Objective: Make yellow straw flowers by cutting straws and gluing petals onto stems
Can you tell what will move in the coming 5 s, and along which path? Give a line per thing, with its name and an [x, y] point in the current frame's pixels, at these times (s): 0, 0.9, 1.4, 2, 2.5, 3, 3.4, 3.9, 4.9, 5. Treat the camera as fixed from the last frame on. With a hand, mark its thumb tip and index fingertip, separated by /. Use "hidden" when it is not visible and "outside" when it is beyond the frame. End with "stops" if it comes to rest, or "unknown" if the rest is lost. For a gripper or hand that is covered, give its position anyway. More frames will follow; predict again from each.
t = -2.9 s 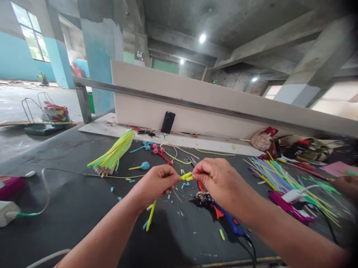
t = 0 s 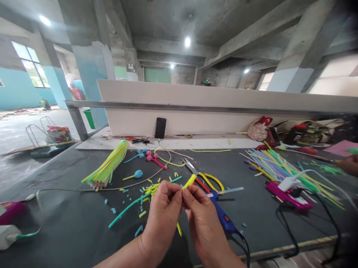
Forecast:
yellow straw flower stem with petals: [187, 185] [179, 203] [181, 204] [179, 206] [177, 206] [177, 206] [177, 207] stops
short yellow straw piece: hidden hidden hidden [156, 187] [168, 199] [163, 195] [161, 196] [163, 196] [165, 197] hidden
left hand: [183, 191]/[181, 194] [155, 192]/[156, 197] [152, 191]/[152, 195] [157, 190]/[157, 187] [169, 194]/[165, 197] [175, 199]/[173, 202] [173, 197]/[171, 201] [172, 198]/[171, 201] [172, 206]/[172, 193] [174, 205]/[173, 192]
right hand: [183, 190]/[185, 191] [182, 207]/[183, 213] [184, 207]/[186, 215] [180, 209]/[182, 217] [179, 207]/[181, 217] [177, 207]/[179, 215] [176, 208]/[179, 216] [176, 210]/[178, 216] [174, 213]/[177, 218] [174, 214]/[177, 218]

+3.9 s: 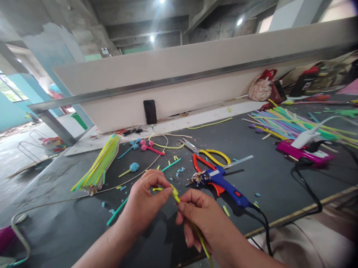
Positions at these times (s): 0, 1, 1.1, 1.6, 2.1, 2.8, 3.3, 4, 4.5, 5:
yellow straw flower stem with petals: [177, 198] [177, 198] [176, 198] [180, 191] [181, 190] [179, 194] [178, 198] [177, 197] [177, 196] [180, 194]
short yellow straw piece: hidden hidden hidden hidden hidden [169, 191] [174, 187] [172, 187] [163, 182] hidden
left hand: [170, 189]/[169, 192] [172, 197]/[170, 183] [174, 196]/[171, 181] [147, 180]/[147, 183] [154, 187]/[158, 190] [168, 188]/[162, 191] [172, 190]/[169, 192] [173, 188]/[167, 185] [170, 184]/[166, 179] [149, 191]/[152, 193]
right hand: [176, 201]/[181, 207] [175, 204]/[180, 209] [176, 205]/[180, 208] [180, 194]/[184, 200] [182, 193]/[186, 203] [180, 195]/[183, 208] [178, 198]/[182, 209] [177, 198]/[180, 209] [176, 196]/[180, 209] [180, 196]/[183, 208]

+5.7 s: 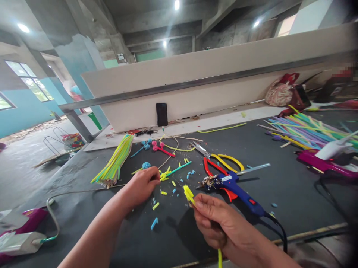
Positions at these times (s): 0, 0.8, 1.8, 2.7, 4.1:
left hand: [158, 183]/[161, 184] [181, 192]/[181, 197] [180, 192]/[180, 194] [155, 169]/[154, 168] [170, 178]/[168, 181]
right hand: [194, 201]/[203, 212] [190, 202]/[196, 211] [189, 201]/[195, 210] [192, 199]/[198, 208] [192, 197]/[199, 208]

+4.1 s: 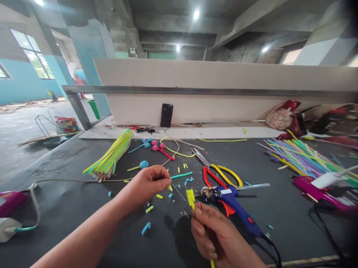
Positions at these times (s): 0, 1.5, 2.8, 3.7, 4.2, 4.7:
yellow straw flower stem with petals: [192, 203] [186, 210] [184, 213] [193, 207] [185, 221] [192, 208]
left hand: [171, 182]/[169, 184] [181, 198]/[181, 198] [182, 204]/[187, 187] [167, 171]/[170, 168] [178, 207]/[190, 199] [150, 165]/[151, 166]
right hand: [192, 206]/[198, 219] [187, 212]/[195, 226] [186, 215]/[194, 225] [196, 211]/[199, 217] [190, 223]/[185, 212] [195, 211]/[190, 197]

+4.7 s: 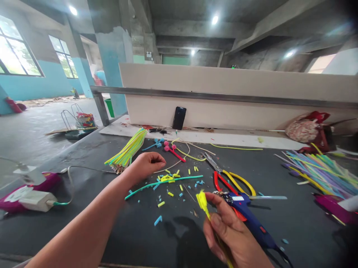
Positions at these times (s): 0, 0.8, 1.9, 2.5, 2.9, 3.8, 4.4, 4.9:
yellow straw flower stem with petals: [205, 208] [217, 210] [211, 208] [203, 208] [201, 208] [200, 207] [199, 208] [203, 207]
long teal straw: [162, 182] [158, 194] [186, 170] stops
short yellow straw piece: hidden hidden [183, 179] [200, 195] [198, 195] hidden hidden hidden
left hand: [165, 164]/[165, 165] [164, 175]/[166, 177] [185, 176]/[181, 177] [199, 198]/[196, 199] [195, 195]/[193, 196] [196, 194]/[193, 196] [197, 192]/[196, 195] [201, 199]/[200, 203]
right hand: [210, 211]/[203, 198] [226, 216]/[213, 202] [217, 213]/[205, 200] [208, 213]/[195, 198] [206, 213]/[192, 197] [201, 210]/[200, 217] [201, 209]/[201, 217] [205, 208]/[202, 214]

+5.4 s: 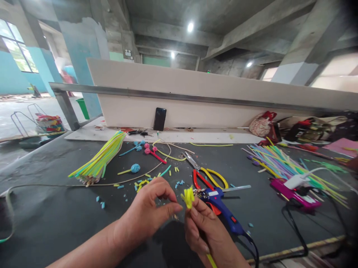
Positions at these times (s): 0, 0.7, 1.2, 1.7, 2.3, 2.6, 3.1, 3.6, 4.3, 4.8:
yellow straw flower stem with petals: [189, 203] [189, 215] [193, 219] [192, 217] [195, 194] [187, 187] [165, 180] [150, 172] [147, 172] [152, 176]
left hand: [179, 205]/[173, 205] [183, 208]/[180, 210] [185, 215]/[185, 214] [180, 216]/[182, 216] [171, 192]/[167, 199] [193, 198]/[190, 203] [169, 179]/[167, 187] [152, 175]/[149, 181] [144, 168]/[143, 175] [149, 174]/[148, 181]
right hand: [190, 206]/[189, 210] [187, 222]/[188, 230] [192, 227]/[192, 237] [189, 227]/[190, 234] [196, 198]/[197, 205] [190, 196]/[188, 199] [172, 213]/[176, 187] [176, 185]/[175, 179] [161, 164]/[156, 159] [156, 171]/[155, 165]

